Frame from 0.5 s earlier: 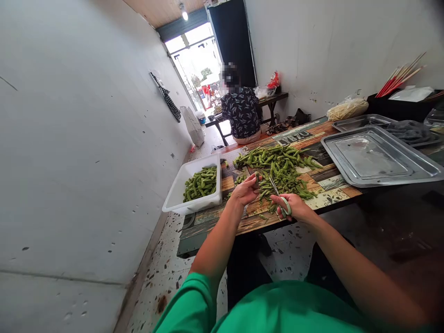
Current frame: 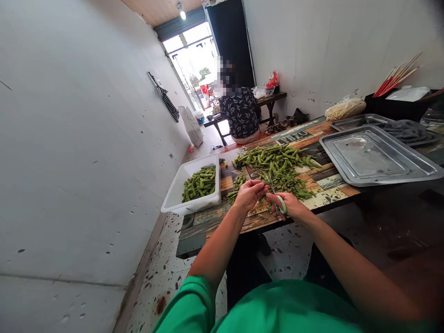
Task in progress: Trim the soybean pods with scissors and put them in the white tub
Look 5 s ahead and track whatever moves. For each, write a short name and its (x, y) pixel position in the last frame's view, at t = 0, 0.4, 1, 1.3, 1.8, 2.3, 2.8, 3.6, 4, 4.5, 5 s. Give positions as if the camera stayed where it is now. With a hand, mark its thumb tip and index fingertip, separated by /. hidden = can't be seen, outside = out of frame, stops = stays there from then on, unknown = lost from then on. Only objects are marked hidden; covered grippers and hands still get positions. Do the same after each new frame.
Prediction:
scissors with green and white handles: (277, 198) (281, 198) (286, 197) (278, 200) (278, 200) (273, 202) (277, 199) (288, 193) (282, 196) (274, 198) (272, 198)
green soybean pod: hidden hidden hidden hidden hidden hidden hidden hidden (263, 176) (264, 187) (254, 179)
left hand: (265, 183)/(260, 183) (238, 175)/(235, 175) (257, 190)/(260, 190) (263, 185)/(264, 188) (266, 186)/(262, 186) (266, 184)/(261, 185) (252, 180)/(249, 182) (271, 175)/(269, 172) (263, 178)/(262, 178) (264, 188)/(260, 191) (260, 177)/(252, 183)
right hand: (264, 195)/(270, 203) (268, 195)/(274, 204) (275, 192)/(278, 202) (266, 199)/(273, 206) (266, 199)/(273, 207) (261, 198)/(267, 206) (266, 196)/(272, 205) (279, 188)/(280, 198) (270, 193)/(276, 201) (262, 196)/(272, 204) (258, 197)/(266, 203)

